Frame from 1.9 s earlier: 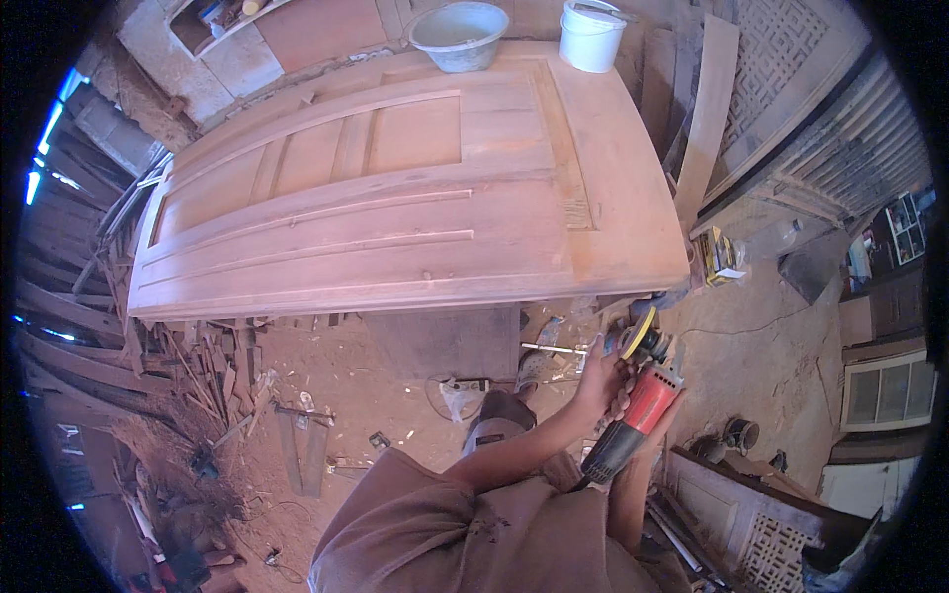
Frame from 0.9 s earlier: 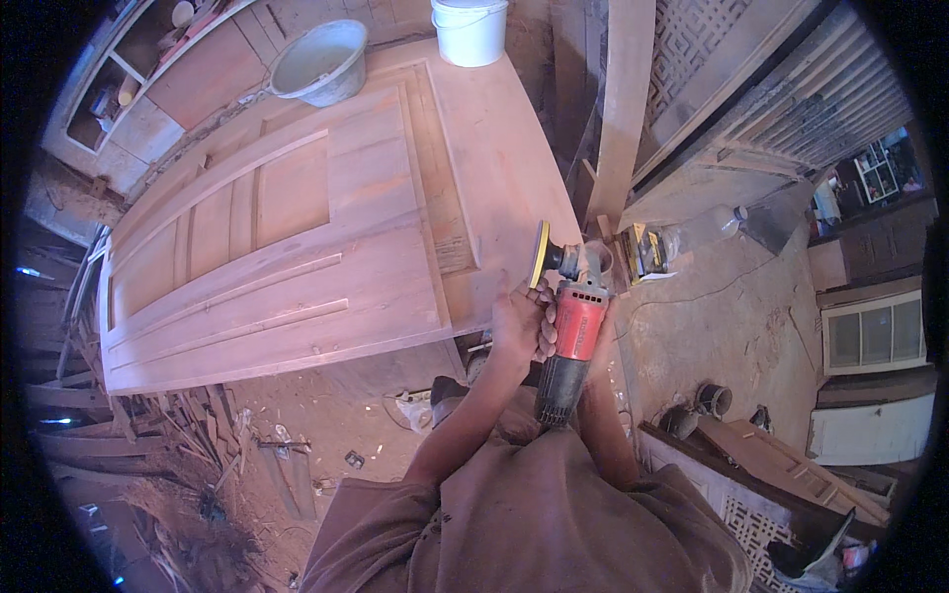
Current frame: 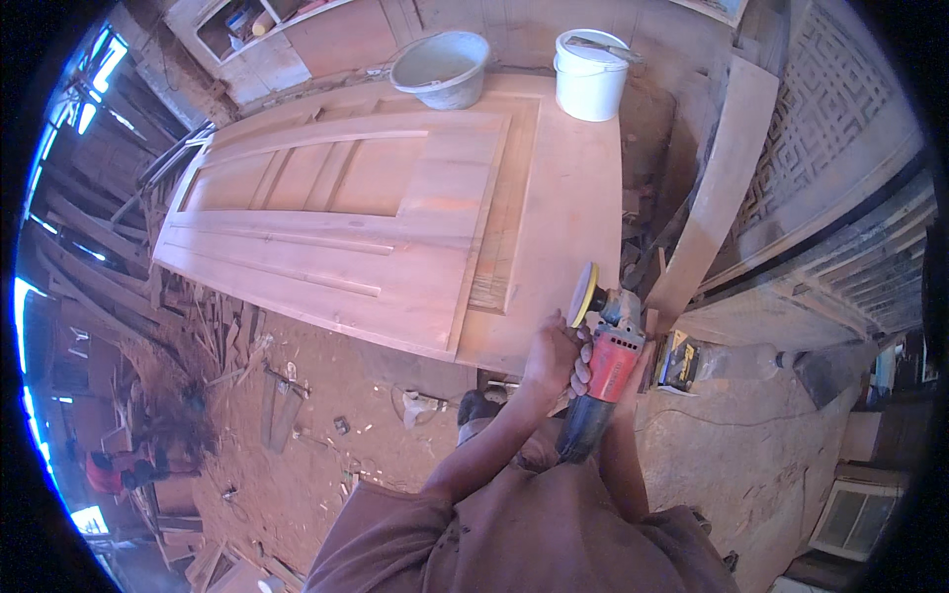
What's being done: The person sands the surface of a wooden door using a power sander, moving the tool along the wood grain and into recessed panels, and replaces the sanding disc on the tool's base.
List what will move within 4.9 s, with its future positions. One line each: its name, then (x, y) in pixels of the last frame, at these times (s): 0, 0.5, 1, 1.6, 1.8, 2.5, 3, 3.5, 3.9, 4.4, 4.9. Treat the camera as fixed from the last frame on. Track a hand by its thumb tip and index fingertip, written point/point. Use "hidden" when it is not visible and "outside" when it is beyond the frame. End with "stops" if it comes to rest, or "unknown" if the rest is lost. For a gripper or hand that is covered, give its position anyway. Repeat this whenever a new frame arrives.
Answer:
red and black power sander: (611, 366) (618, 356) (619, 352) (635, 362) (630, 371) (608, 378) (658, 396) (688, 440) (690, 446) (686, 461) (688, 462)
worn pale sanding disc: (580, 295) (587, 283) (586, 279) (611, 298) (610, 303) (569, 315) (521, 348) (571, 314) (635, 352) (631, 345) (631, 345)
left hand: (561, 311)/(582, 332) (562, 298)/(589, 321) (550, 291)/(585, 307) (598, 281)/(602, 273) (599, 285)/(604, 284) (562, 290)/(565, 289) (500, 349)/(502, 355) (559, 294)/(557, 293) (631, 328)/(630, 326) (661, 339)/(652, 327) (666, 356)/(652, 350)
right hand: (655, 344)/(588, 339) (663, 333)/(598, 337) (664, 327)/(593, 327) (669, 328)/(620, 330) (665, 342)/(618, 342) (638, 348)/(596, 352) (693, 389)/(652, 371) (721, 444)/(695, 415) (720, 455)/(702, 422) (714, 473)/(700, 440) (714, 478)/(699, 445)

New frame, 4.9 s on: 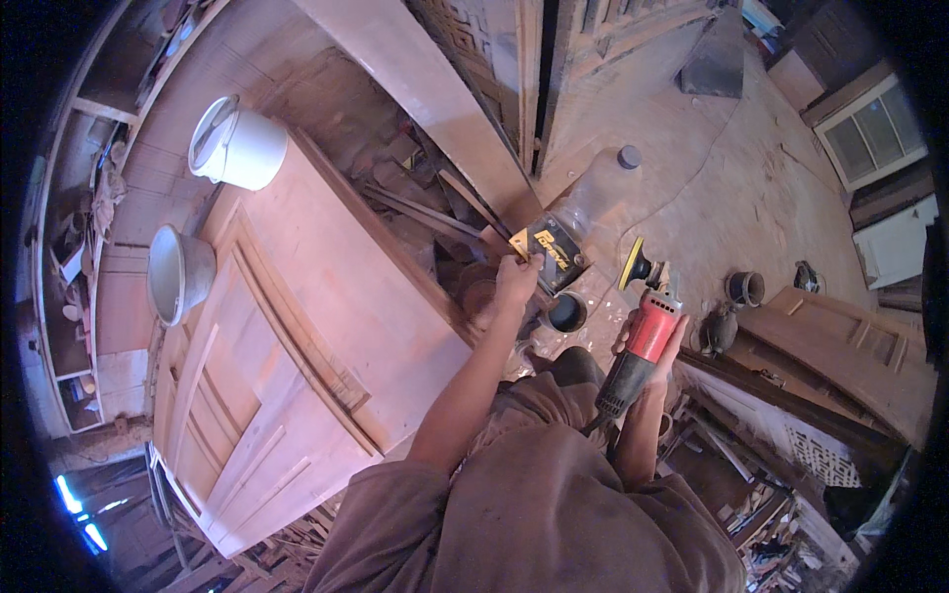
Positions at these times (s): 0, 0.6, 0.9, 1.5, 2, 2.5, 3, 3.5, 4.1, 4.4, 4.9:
red and black power sander: (649, 332) (649, 333) (654, 349) (668, 357) (649, 336) (438, 367) (398, 452) (405, 450) (408, 444) stops
worn pale sanding disc: (477, 296) (477, 296) (477, 296) (477, 296) (477, 296) (477, 296) (477, 296) (477, 296) (483, 301) (479, 291) (544, 259)
black and yellow cardboard box: (549, 254) (557, 250) (567, 242) (555, 238) (531, 275) (531, 275) (569, 236) (570, 236) (533, 255) stops
left hand: (539, 256)/(526, 260) (550, 243)/(556, 232) (561, 244)/(563, 239) (577, 270)/(572, 263) (626, 363)/(607, 309) (466, 379)/(436, 346) (421, 454)/(395, 433) (415, 459)/(396, 435) (417, 455)/(398, 431) (420, 454)/(402, 429) (421, 452)/(404, 426)
right hand: (693, 317)/(644, 307) (693, 316)/(644, 302) (697, 334)/(648, 321) (714, 350)/(671, 327) (690, 318)/(652, 292) (526, 280)/(532, 278) (568, 252)/(571, 241) (565, 253)/(577, 247) (513, 294)/(492, 269) (499, 302)/(493, 259) (549, 270)/(564, 232)

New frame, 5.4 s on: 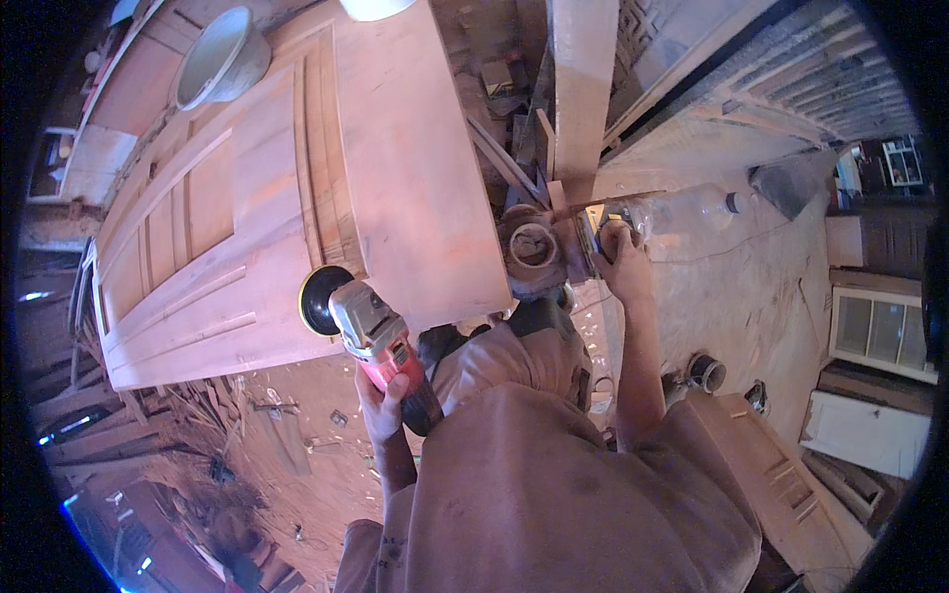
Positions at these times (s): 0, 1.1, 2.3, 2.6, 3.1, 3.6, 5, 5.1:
red and black power sander: (390, 363) (379, 356) (404, 267) (414, 276) (401, 287) stops
new dark red sanding disc: hidden hidden hidden hidden (559, 294) (538, 346) (522, 382) (515, 375)
clear plastic tub: hidden (661, 258) (561, 285) (527, 312) (457, 361) (498, 383) (553, 407) (552, 403)
left hand: (401, 378)/(381, 335) (389, 365)/(371, 333) (419, 283)/(373, 242) (427, 300)/(392, 252) (463, 359)/(430, 331) (517, 360)/(505, 333) (487, 374)/(474, 369) (476, 367)/(465, 364)
right hand: (598, 254)/(618, 232) (640, 251)/(649, 249) (605, 262)/(606, 247) (586, 253)/(554, 245) (549, 268)/(526, 274) (529, 295)/(509, 304) (558, 383)/(535, 348) (563, 378)/(543, 343)

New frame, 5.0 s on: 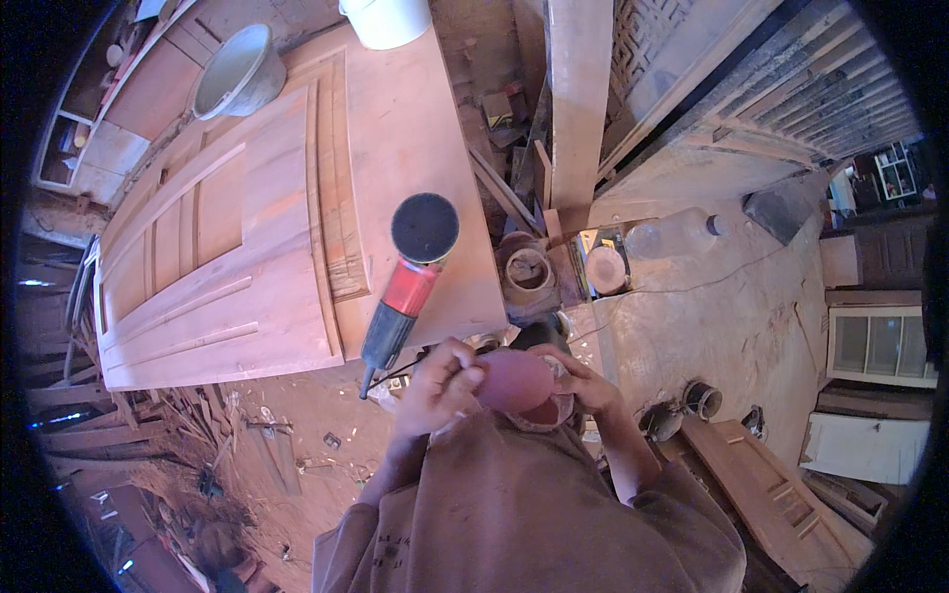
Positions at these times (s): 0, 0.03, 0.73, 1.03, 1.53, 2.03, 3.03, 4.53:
red and black power sander: (408, 289) (408, 289) (408, 289) (408, 289) (408, 289) (408, 289) (408, 289) (378, 422)
new dark red sanding disc: (515, 381) (508, 374) (483, 356) (480, 350) (486, 316) (398, 313) (439, 222) (316, 407)
clear plastic tub: (543, 394) (543, 392) (642, 245) (635, 240) (635, 240) (635, 240) (635, 240) hidden
left hand: (481, 372)/(470, 368) (471, 364)/(461, 362) (440, 349)/(434, 353) (443, 350)/(435, 353) (456, 325)/(442, 320) (425, 318)/(364, 266) (471, 248)/(431, 185) (285, 399)/(301, 361)
right hand: (549, 389)/(528, 356) (555, 385)/(536, 353) (636, 265)/(649, 254) (641, 270)/(645, 271) (496, 315)/(496, 280) (436, 295)/(434, 297) (461, 291)/(462, 292) (381, 436)/(374, 401)

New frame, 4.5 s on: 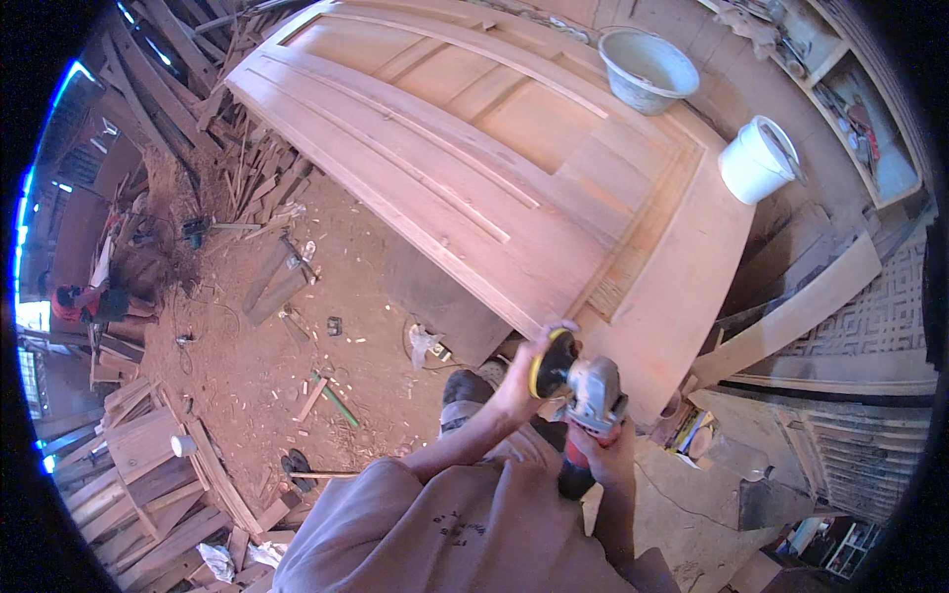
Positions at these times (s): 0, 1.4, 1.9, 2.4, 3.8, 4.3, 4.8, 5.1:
red and black power sander: (592, 423) (489, 493) (490, 490) (402, 428) (284, 364) (295, 364) (311, 360) (320, 413)
new dark red sanding disc: (540, 365) (416, 461) (415, 463) (338, 402) (243, 315) (246, 325) hidden hidden
left hand: (538, 339)/(568, 327) (409, 399)/(425, 448) (419, 405)/(440, 446) (324, 334)/(333, 386) (260, 267)/(257, 307) (255, 282)/(262, 318) (308, 378)/(324, 365) (309, 420)/(321, 416)
right hand: (571, 430)/(583, 402) (466, 511)/(488, 474) (468, 512)/(482, 475) (386, 454)/(409, 412) (268, 383)/(304, 354) (284, 387)/(309, 348) (304, 345)/(317, 325) (444, 286)/(459, 266)

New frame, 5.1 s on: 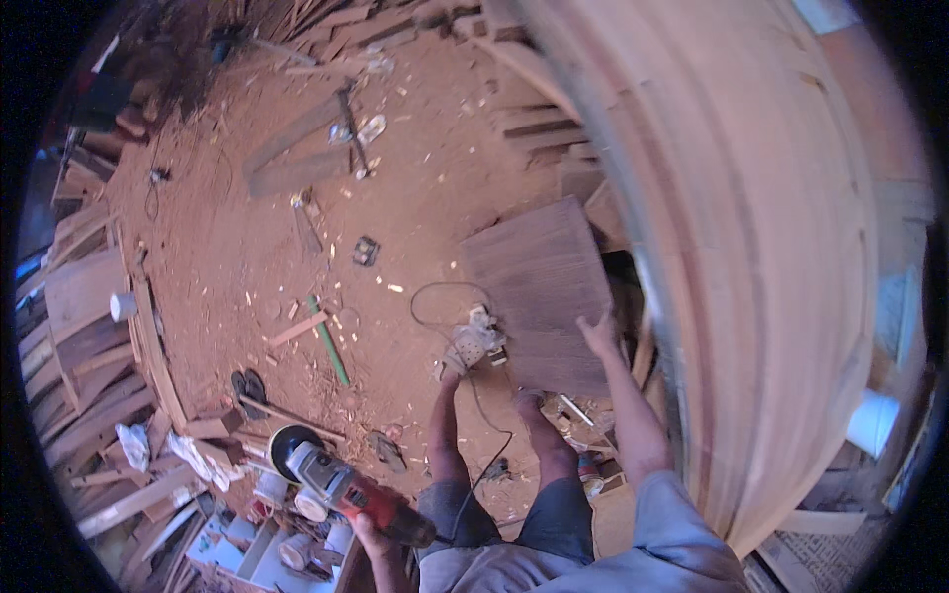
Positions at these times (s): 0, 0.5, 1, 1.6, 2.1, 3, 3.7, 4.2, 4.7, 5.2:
red and black power sander: (365, 501) (356, 530) (364, 522) (362, 500) (625, 570) (816, 561) (811, 516) (804, 497) (805, 492) (821, 463)
dark wooden board: (541, 296) (522, 304) (526, 302) (566, 276) (763, 452) hidden hidden hidden hidden hidden
left hand: (355, 526)/(356, 490) (330, 537)/(353, 518) (345, 534)/(376, 517) (346, 511)/(368, 493) (591, 591)/(606, 535) (822, 576)/(825, 546) (811, 543)/(816, 522) (827, 516)/(818, 496) (828, 506)/(815, 491) (849, 457)/(841, 444)
right hand: (573, 320)/(602, 301) (546, 329)/(565, 327) (543, 333)/(554, 332) (570, 330)/(594, 313) outside/(633, 569) (805, 575)/(809, 549) (801, 518)/(799, 506) (810, 488)/(809, 478) (810, 484)/(809, 475) (812, 448)/(812, 442)

